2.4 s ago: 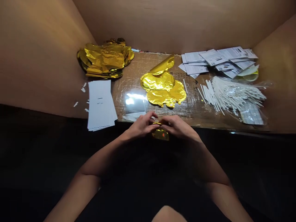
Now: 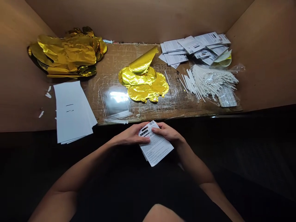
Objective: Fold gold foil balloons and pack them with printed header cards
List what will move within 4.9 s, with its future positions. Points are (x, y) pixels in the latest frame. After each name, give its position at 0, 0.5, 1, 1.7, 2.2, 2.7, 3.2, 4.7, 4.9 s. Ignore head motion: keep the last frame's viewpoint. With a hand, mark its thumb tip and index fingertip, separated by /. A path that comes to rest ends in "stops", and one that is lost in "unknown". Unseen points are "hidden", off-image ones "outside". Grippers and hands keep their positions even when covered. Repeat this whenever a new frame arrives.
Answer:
white printed header card: (155, 144) (150, 138) (137, 102) (139, 113) (142, 116) (125, 140) (130, 132) (145, 122) (153, 128)
clear plastic bag: (117, 104) (117, 104) (117, 104) (117, 104) (115, 105) (101, 96) (111, 97) (142, 115) (149, 122)
left hand: (150, 140)/(156, 128) (149, 123)/(146, 129) (134, 93)/(135, 93) (137, 102)/(135, 101) (98, 96)/(96, 100) (86, 83)/(86, 92) (108, 83)/(107, 92) (143, 110)/(143, 106) (149, 113)/(146, 108)
right hand: (152, 129)/(148, 130) (150, 125)/(156, 122) (169, 78)/(172, 78) (147, 107)/(143, 110) (152, 110)/(147, 113) (135, 124)/(131, 130) (136, 119)/(134, 125) (151, 114)/(151, 117) (157, 113)/(153, 113)

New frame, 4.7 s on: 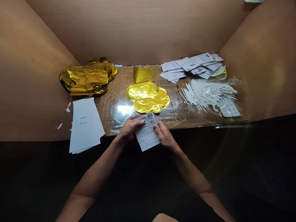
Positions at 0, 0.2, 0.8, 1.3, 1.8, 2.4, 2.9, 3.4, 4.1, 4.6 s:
white printed header card: (147, 132) (153, 137) (155, 127) (161, 124) (165, 124) (169, 125) (170, 121) (172, 111) (172, 111) (170, 116)
clear plastic bag: (145, 126) (153, 132) (158, 124) (164, 124) (168, 124) (171, 125) (172, 121) (174, 111) (173, 112) (171, 117)
left hand: (146, 122)/(146, 117) (151, 124)/(149, 120) (155, 117)/(153, 114) (161, 116)/(158, 114) (165, 121)/(162, 120) (170, 125)/(162, 113) (171, 136)/(174, 129) unknown
right hand: (154, 125)/(154, 128) (158, 124)/(156, 124) (164, 128)/(161, 129) (168, 132)/(164, 132) (168, 132)/(163, 135) (174, 135)/(170, 141) (174, 135)/(173, 141) (171, 127)/(167, 128) (168, 126)/(166, 127) (178, 134)/(178, 131)

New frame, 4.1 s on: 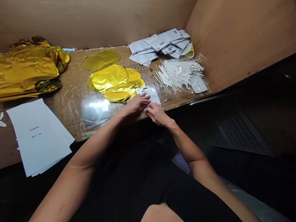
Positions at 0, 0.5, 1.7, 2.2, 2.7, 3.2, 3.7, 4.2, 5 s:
white printed header card: (149, 97) (148, 103) hidden hidden hidden hidden hidden hidden hidden
clear plastic bag: (149, 97) (148, 103) hidden hidden hidden hidden hidden hidden hidden
gold foil balloon: (113, 79) (113, 79) (117, 73) (87, 33) (110, 64) (125, 108) (126, 110) (129, 107) (128, 124)
left hand: (148, 105)/(151, 105) (145, 112)/(147, 114) (109, 72)/(104, 76) outside (97, 48)/(94, 41) (125, 127)/(130, 127) (128, 123)/(131, 116) (115, 111)/(115, 111) (123, 126)/(119, 117)
right hand: (148, 113)/(147, 114) (159, 119)/(159, 116) (137, 85)/(136, 88) (91, 41)/(97, 37) (118, 52)/(117, 38) (143, 116)/(139, 119) (137, 107)/(137, 109) (131, 109)/(137, 107) (127, 115)/(126, 113)

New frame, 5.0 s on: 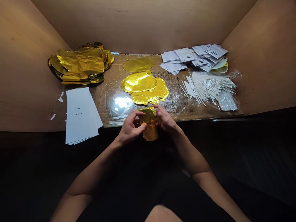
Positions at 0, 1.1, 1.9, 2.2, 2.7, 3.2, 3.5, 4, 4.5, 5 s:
gold foil balloon: (149, 123) (136, 122) hidden hidden hidden hidden hidden hidden hidden hidden
white printed header card: (80, 114) (77, 111) (148, 137) (158, 123) (157, 110) (156, 106) (145, 110) (139, 109) (159, 105) (173, 122)
clear plastic bag: (121, 108) (121, 108) (121, 108) (121, 108) (121, 108) (121, 108) (121, 108) (121, 109) (149, 101) (150, 96)
left hand: (146, 124)/(143, 115) (76, 115)/(63, 114) (142, 119)/(140, 119) (148, 114)/(146, 115) (147, 104)/(146, 100) (144, 102)/(142, 97) (144, 105)/(141, 102) (111, 103)/(110, 106) (148, 105)/(149, 107) (158, 104)/(156, 107)
right hand: (151, 115)/(149, 113) (141, 122)/(144, 125) (146, 122)/(152, 123) (154, 116)/(155, 116) (184, 92)/(186, 92) (153, 104)/(160, 109) (153, 107)/(148, 112) (152, 105)/(147, 106) (168, 105)/(163, 107) (169, 120)/(166, 126)

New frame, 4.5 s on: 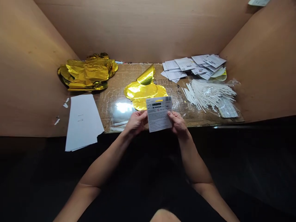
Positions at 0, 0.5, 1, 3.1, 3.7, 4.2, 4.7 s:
white printed header card: (160, 114) (165, 133) (163, 130) (173, 109) (172, 109) (168, 117) (203, 59)
clear plastic bag: (150, 108) (152, 104) (161, 109) (173, 109) (172, 109) (168, 117) (204, 59)
left hand: (150, 112)/(150, 114) (159, 111)/(157, 113) (161, 122)/(158, 120) unknown
right hand: (169, 112)/(164, 114) (170, 127)/(167, 133) (170, 127)/(167, 135) (174, 122)/(169, 121) (185, 119)/(181, 120) (175, 126)/(178, 126) (191, 79)/(191, 79)

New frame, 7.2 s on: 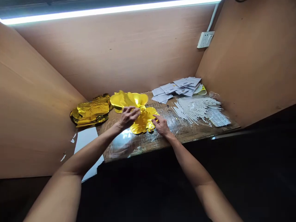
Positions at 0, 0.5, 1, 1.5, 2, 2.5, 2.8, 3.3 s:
gold foil balloon: (129, 101) (149, 130) (159, 135) (163, 134) (161, 132) (160, 133) (151, 141) (154, 154)
left hand: (136, 113)/(141, 112) (149, 150)/(155, 147) (157, 152)/(161, 149) (159, 151)/(165, 149) (161, 143)/(164, 136) (152, 130)/(152, 131) (157, 147)/(158, 149) (150, 149)/(151, 149)
right hand: (152, 119)/(152, 116) (158, 142)/(161, 142) (166, 149)/(168, 154) (166, 155)/(166, 148) (167, 133)/(168, 135) (164, 132)/(168, 134) (161, 142)/(164, 146) (160, 142)/(159, 144)

